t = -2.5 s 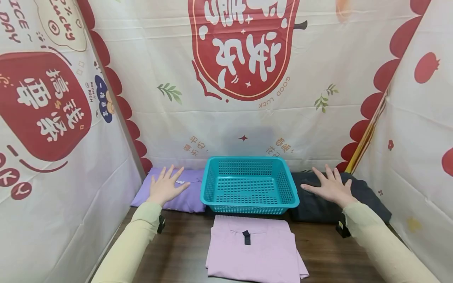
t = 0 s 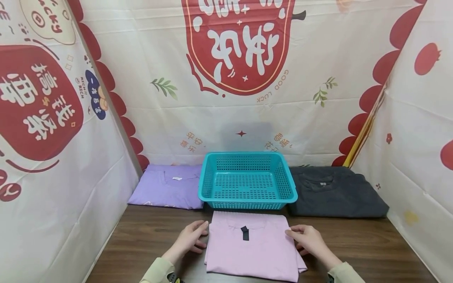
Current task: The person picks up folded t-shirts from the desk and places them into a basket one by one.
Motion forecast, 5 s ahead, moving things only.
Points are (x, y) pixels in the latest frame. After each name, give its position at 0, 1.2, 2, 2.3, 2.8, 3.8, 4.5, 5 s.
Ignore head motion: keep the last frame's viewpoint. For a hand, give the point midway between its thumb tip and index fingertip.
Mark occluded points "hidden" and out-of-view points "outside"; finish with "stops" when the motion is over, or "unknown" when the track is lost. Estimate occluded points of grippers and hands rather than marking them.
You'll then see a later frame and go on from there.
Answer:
folded pink t-shirt: (251, 246) (251, 248) (251, 247) (251, 246) (250, 247) (250, 244) (251, 239) (251, 227)
left hand: (213, 222) (223, 228) (226, 231) (227, 234) (225, 236) (221, 230) (219, 225) (218, 213)
right hand: (295, 231) (290, 233) (289, 237) (291, 236) (286, 240) (290, 236) (294, 232) (295, 220)

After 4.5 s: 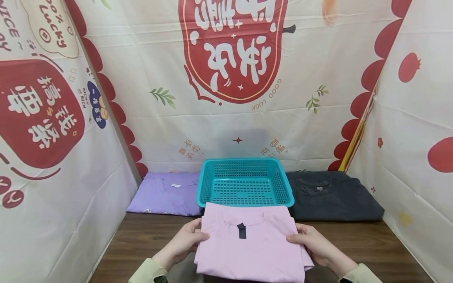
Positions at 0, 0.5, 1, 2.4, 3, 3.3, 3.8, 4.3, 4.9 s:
folded pink t-shirt: (249, 242) (249, 231) (247, 217) (244, 183) (243, 175) (243, 176) (245, 181) (244, 184) (243, 187)
left hand: (217, 229) (216, 217) (216, 205) (219, 178) (219, 171) (221, 171) (225, 175) (225, 179) (227, 181)
right hand: (290, 234) (291, 222) (289, 208) (282, 174) (277, 166) (276, 169) (276, 174) (273, 179) (272, 183)

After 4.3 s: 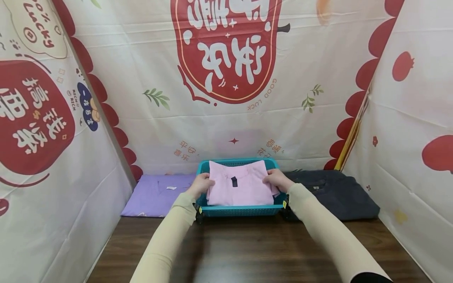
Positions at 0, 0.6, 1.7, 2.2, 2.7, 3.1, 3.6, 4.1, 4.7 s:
left hand: (221, 180) (223, 182) (225, 188) (223, 188) (222, 187) (219, 180) (169, 173) (134, 193) (135, 204)
right hand: (269, 179) (268, 183) (267, 187) (269, 185) (272, 182) (264, 177) (220, 195) (206, 224) (203, 218)

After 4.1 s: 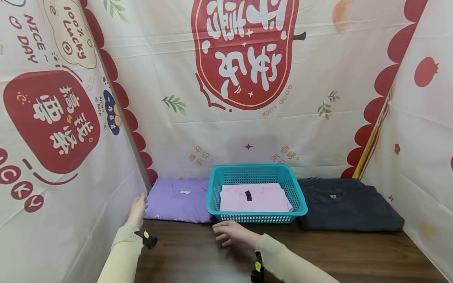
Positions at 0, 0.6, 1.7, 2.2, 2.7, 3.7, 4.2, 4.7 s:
folded purple t-shirt: (178, 200) (178, 200) (178, 199) (175, 208) (174, 225) (169, 246) stops
left hand: (151, 195) (151, 207) (162, 212) (156, 221) (148, 239) (128, 260) (138, 231) unknown
right hand: (220, 229) (217, 223) (214, 222) (213, 232) (210, 255) (220, 269) (219, 245) (212, 249)

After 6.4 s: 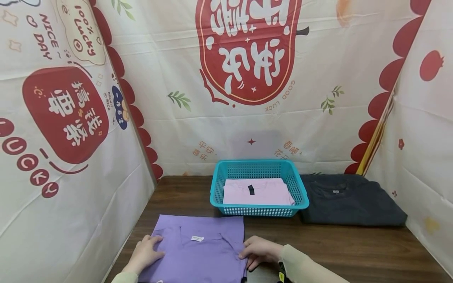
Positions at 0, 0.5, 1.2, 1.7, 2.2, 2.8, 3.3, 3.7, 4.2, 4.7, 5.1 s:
folded purple t-shirt: (197, 252) (225, 253) (260, 254) (262, 254) (262, 253) (261, 253) (261, 253) (261, 252) (261, 250) (262, 237) (261, 212)
left hand: (171, 246) (197, 249) (229, 250) (228, 245) (219, 235) (226, 237) (226, 242) (225, 239) (221, 238) (218, 224) (219, 201)
right hand: (249, 256) (279, 256) (315, 258) (318, 255) (314, 251) (310, 249) (310, 248) (312, 248) (316, 242) (319, 226) (315, 197)

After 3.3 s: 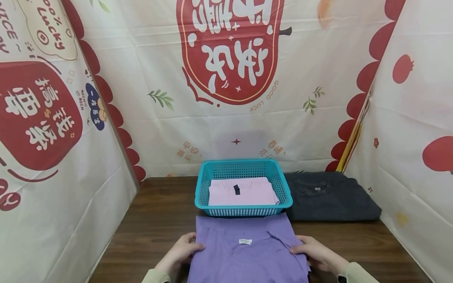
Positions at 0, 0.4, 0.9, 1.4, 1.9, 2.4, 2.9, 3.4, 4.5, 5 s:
folded purple t-shirt: (247, 254) (247, 253) (247, 251) (247, 238) (246, 213) (244, 188) (243, 181) (242, 177) (242, 180) (242, 183)
left hand: (212, 244) (210, 242) (206, 241) (203, 227) (203, 203) (206, 179) (208, 172) (209, 167) (215, 170) (215, 174)
right hand: (294, 246) (296, 246) (299, 241) (302, 224) (298, 196) (290, 174) (288, 167) (286, 161) (282, 166) (280, 169)

